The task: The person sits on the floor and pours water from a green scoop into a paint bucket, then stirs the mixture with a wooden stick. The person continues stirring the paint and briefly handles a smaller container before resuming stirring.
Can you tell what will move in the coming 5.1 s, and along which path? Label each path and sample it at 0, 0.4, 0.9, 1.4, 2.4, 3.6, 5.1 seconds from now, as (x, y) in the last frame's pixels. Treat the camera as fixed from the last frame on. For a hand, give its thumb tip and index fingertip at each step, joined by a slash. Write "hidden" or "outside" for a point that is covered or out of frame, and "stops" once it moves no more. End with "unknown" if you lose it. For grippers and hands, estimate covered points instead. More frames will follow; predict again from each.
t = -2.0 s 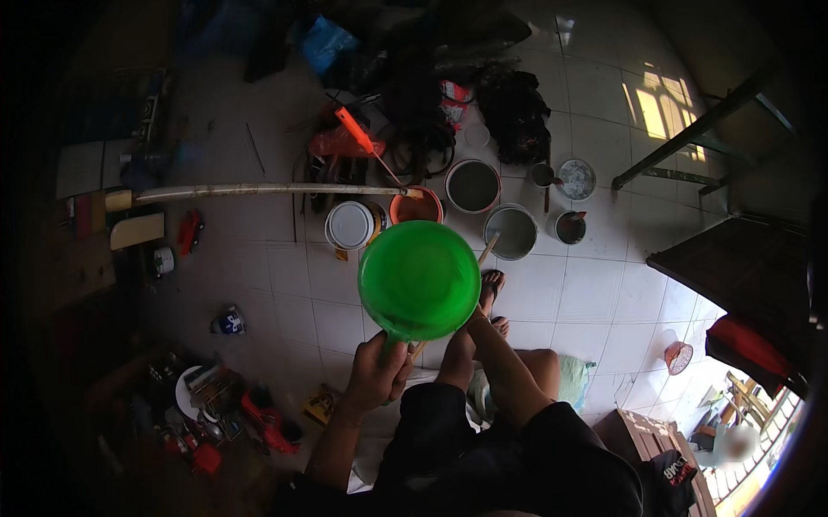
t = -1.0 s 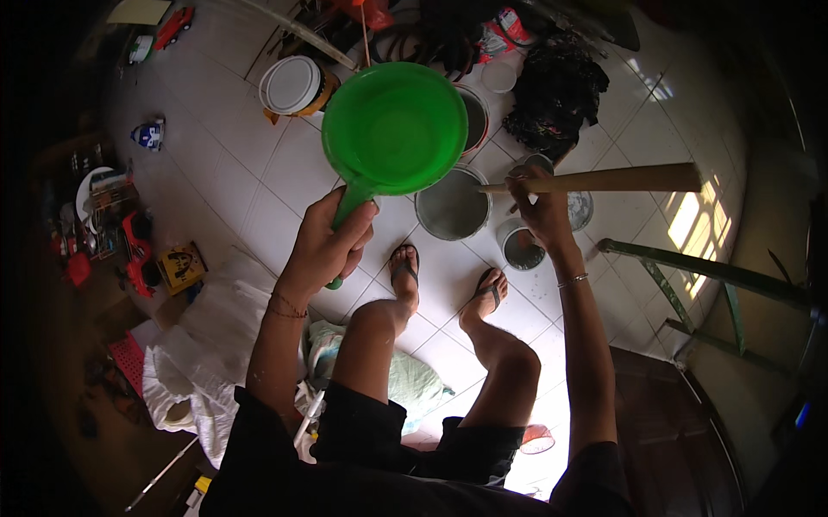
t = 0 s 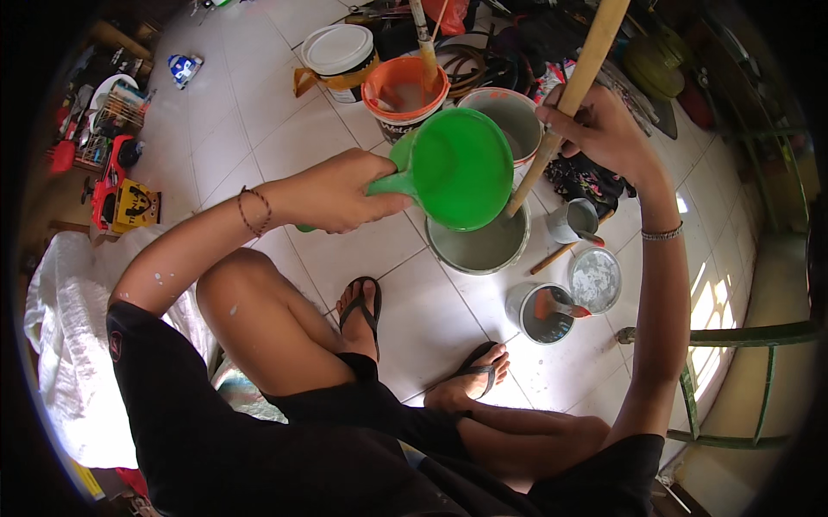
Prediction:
green plastic water scoop: (455, 169) (448, 175) (439, 164) (428, 154) (429, 162) (392, 109) (437, 94)
wooden stirring stick: (565, 114) (595, 122) (594, 142) (590, 137) (584, 152) (571, 141) (595, 165)
left hand: (405, 204)/(381, 210) (403, 213)/(376, 214) (390, 199)/(373, 191) (387, 186)/(365, 186) (389, 195)/(364, 188) (363, 149)/(340, 165) (412, 138)/(394, 153)
right hand: (539, 112)/(546, 115) (550, 156)/(554, 151) (549, 163)/(551, 158) (534, 160)/(536, 149) (526, 169)/(526, 176) (518, 178)/(520, 179) (538, 182)/(541, 192)

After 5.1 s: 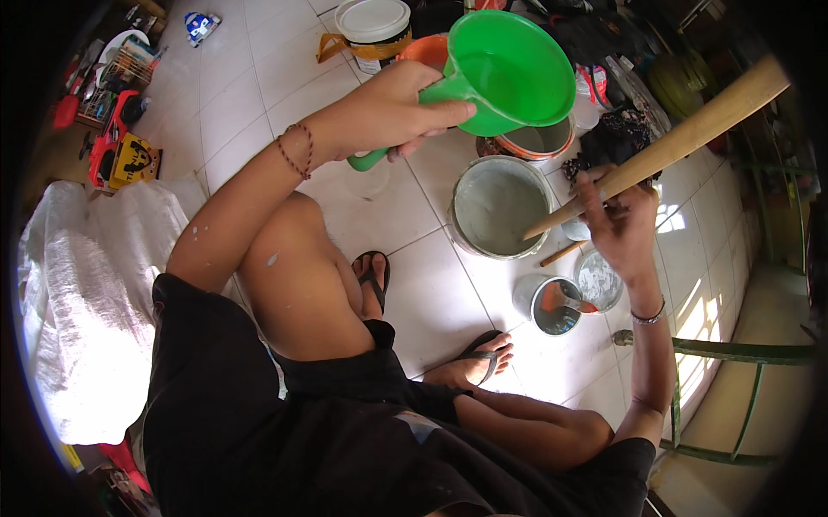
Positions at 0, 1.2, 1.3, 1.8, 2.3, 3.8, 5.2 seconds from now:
green plastic water scoop: (505, 75) (406, 29) (402, 29) (429, 34) (461, 65) (484, 98) (487, 126)
wooden stirring stick: (634, 171) (624, 154) (630, 152) (631, 155) (633, 148) (625, 158) (628, 162)
left hand: (474, 112)/(449, 124) (396, 46)/(365, 71) (393, 43)/(361, 69) (403, 57)/(368, 85) (425, 102)/(404, 113) (443, 129)/(413, 134) (437, 152)/(423, 143)
right hand: (580, 177)/(580, 187) (574, 155)/(574, 158) (578, 159)/(581, 165) (576, 170)/(578, 179) (573, 171)/(574, 169) (566, 160)/(566, 154) (568, 167)/(568, 163)

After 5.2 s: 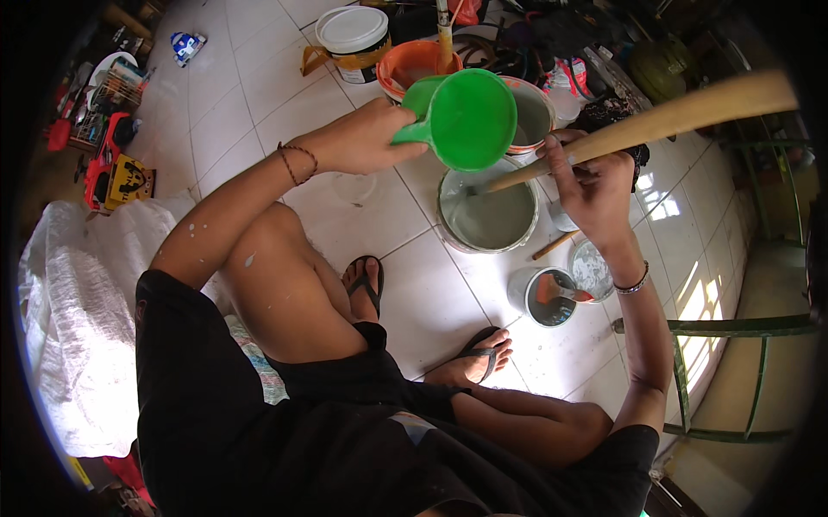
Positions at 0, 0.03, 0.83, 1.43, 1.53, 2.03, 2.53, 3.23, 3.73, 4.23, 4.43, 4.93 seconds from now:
green plastic water scoop: (464, 119) (464, 119) (467, 116) (463, 101) (463, 99) (447, 68) (431, 47) (449, 83) (455, 96) (457, 107) (462, 111) (464, 119)
wooden stirring stick: (604, 140) (608, 134) (605, 138) (616, 135) (606, 122) (607, 128) (600, 136) (615, 150) (617, 149) (613, 138) (603, 138) (602, 142)
left hand: (418, 147)/(404, 140) (418, 147)/(404, 138) (424, 146)/(412, 129) (423, 133)/(398, 137) (423, 130)/(397, 136) (415, 98)/(392, 115) (403, 69)/(377, 95) (413, 114)/(387, 131) (417, 128)/(385, 139) (422, 133)/(390, 145) (424, 137)/(399, 145) (425, 144)/(401, 146)
right hand: (545, 150)/(546, 146) (545, 150)/(546, 146) (543, 147)/(545, 143) (543, 153)/(548, 157) (538, 159)/(543, 164) (538, 159)/(541, 166) (538, 158)/(539, 162) (551, 152)/(553, 149) (557, 151)/(559, 153) (552, 157)/(553, 152) (540, 156)/(541, 154) (540, 155)/(539, 160)

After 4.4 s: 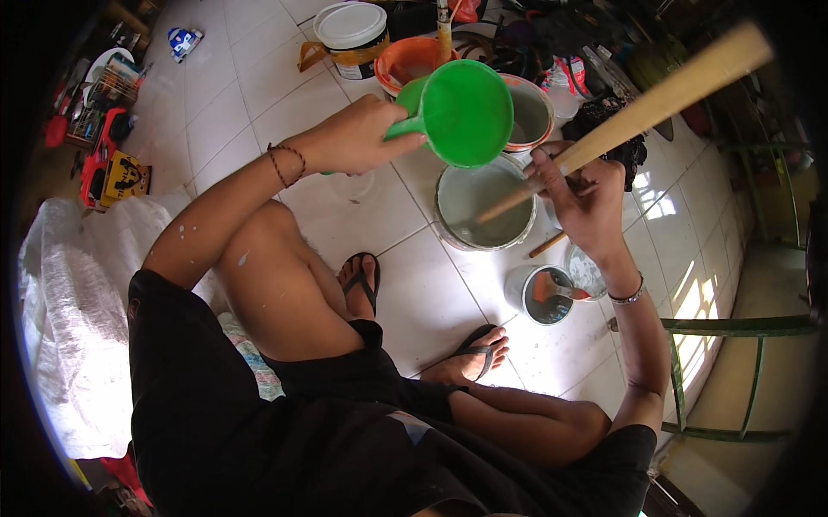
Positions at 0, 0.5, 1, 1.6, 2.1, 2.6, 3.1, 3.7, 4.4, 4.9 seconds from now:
wooden stirring stick: (602, 141) (600, 145) (609, 149) (610, 140) (616, 158) (612, 152) (611, 157) (603, 152) (613, 155) (613, 156)
left hand: (421, 139)/(395, 146) (421, 146)/(398, 148) (423, 149)/(403, 146) (422, 151)/(404, 142) (423, 149)/(406, 140) (423, 149)/(401, 139) (424, 148)/(401, 134) (423, 147)/(401, 133) stops
right hand: (538, 159)/(538, 157) (538, 158)/(537, 162) (548, 148)/(548, 147) (542, 160)/(544, 159) (544, 166)/(546, 171) stops

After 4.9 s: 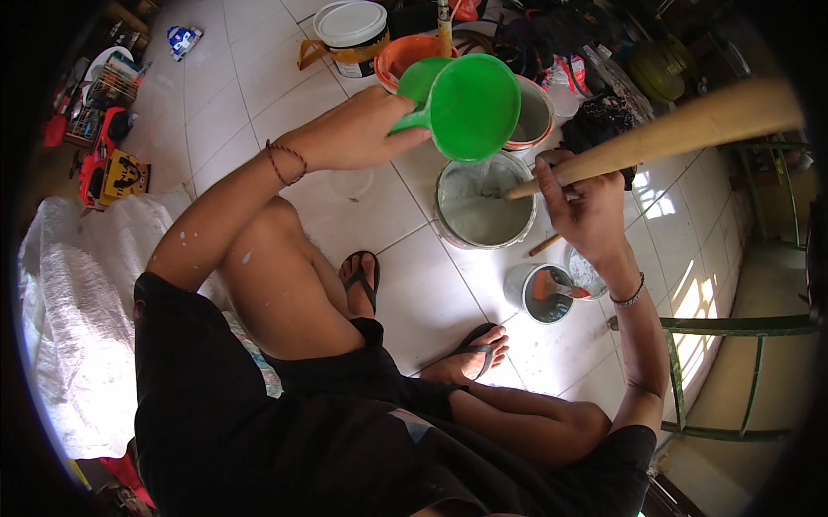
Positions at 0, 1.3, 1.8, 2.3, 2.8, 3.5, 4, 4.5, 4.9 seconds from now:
green plastic water scoop: (464, 106) (401, 37) (384, 27) (382, 24) (386, 24) (384, 25) (386, 26) stops
wooden stirring stick: (615, 154) (599, 141) (587, 132) (589, 132) (588, 122) (605, 129) (603, 125) (608, 131) (599, 148)
left hand: (424, 136)/(402, 125) (387, 50)/(356, 90) (375, 32)/(358, 66) (372, 24)/(355, 61) (375, 28)/(356, 64) stops
right hand: (538, 167)/(542, 171) (530, 155)/(534, 155) (525, 152)/(526, 154) (524, 153)/(525, 150) (521, 148)/(523, 149) (542, 143)/(545, 139) (540, 143)/(543, 141) (537, 153)/(545, 151) (530, 152)/(533, 155)

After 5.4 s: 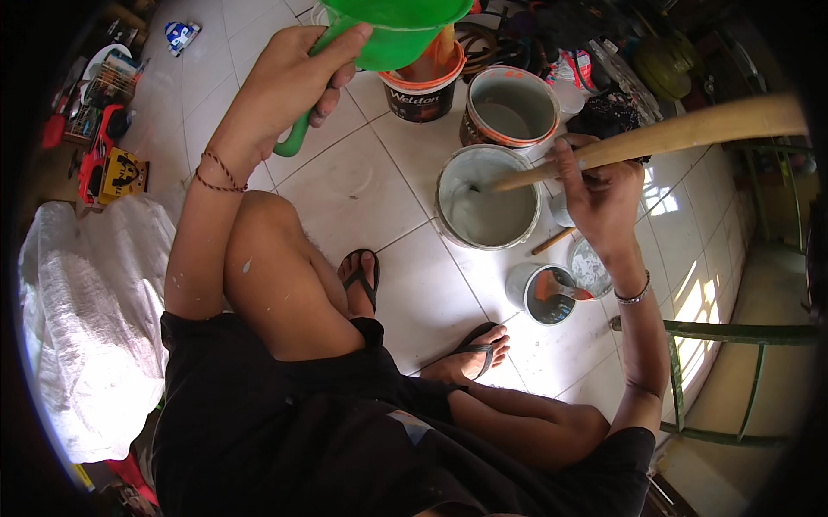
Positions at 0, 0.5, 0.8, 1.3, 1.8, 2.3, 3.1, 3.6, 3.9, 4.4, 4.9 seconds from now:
green plastic water scoop: (393, 25) (397, 25) (405, 29) (409, 32) (411, 23) (421, 32) (448, 18) (446, 17) (456, 19) (458, 10) (454, 45)
wooden stirring stick: (615, 150) (613, 153) (606, 160) (608, 154) (593, 143) (595, 135) (599, 133) (601, 156) (600, 151) (600, 158) (610, 164)
left hand: (372, 31)/(352, 67) (375, 33)/(348, 74) (382, 33)/(346, 80) (389, 35)/(348, 82) (396, 31)/(358, 78) (418, 39)/(401, 75) (448, 32)/(424, 77) (442, 28)/(424, 71) (453, 31)/(431, 73) (469, 36)/(429, 82) (435, 78)/(404, 103)
right hand: (558, 150)/(560, 151) (553, 159)/(555, 161) (544, 160)/(545, 162) (550, 154)/(550, 154) (526, 132)/(514, 165) (525, 142)/(529, 181) (538, 116)/(533, 155) (552, 125)/(539, 168) (544, 135)/(532, 179) (549, 134)/(532, 179) (556, 133)/(537, 174)

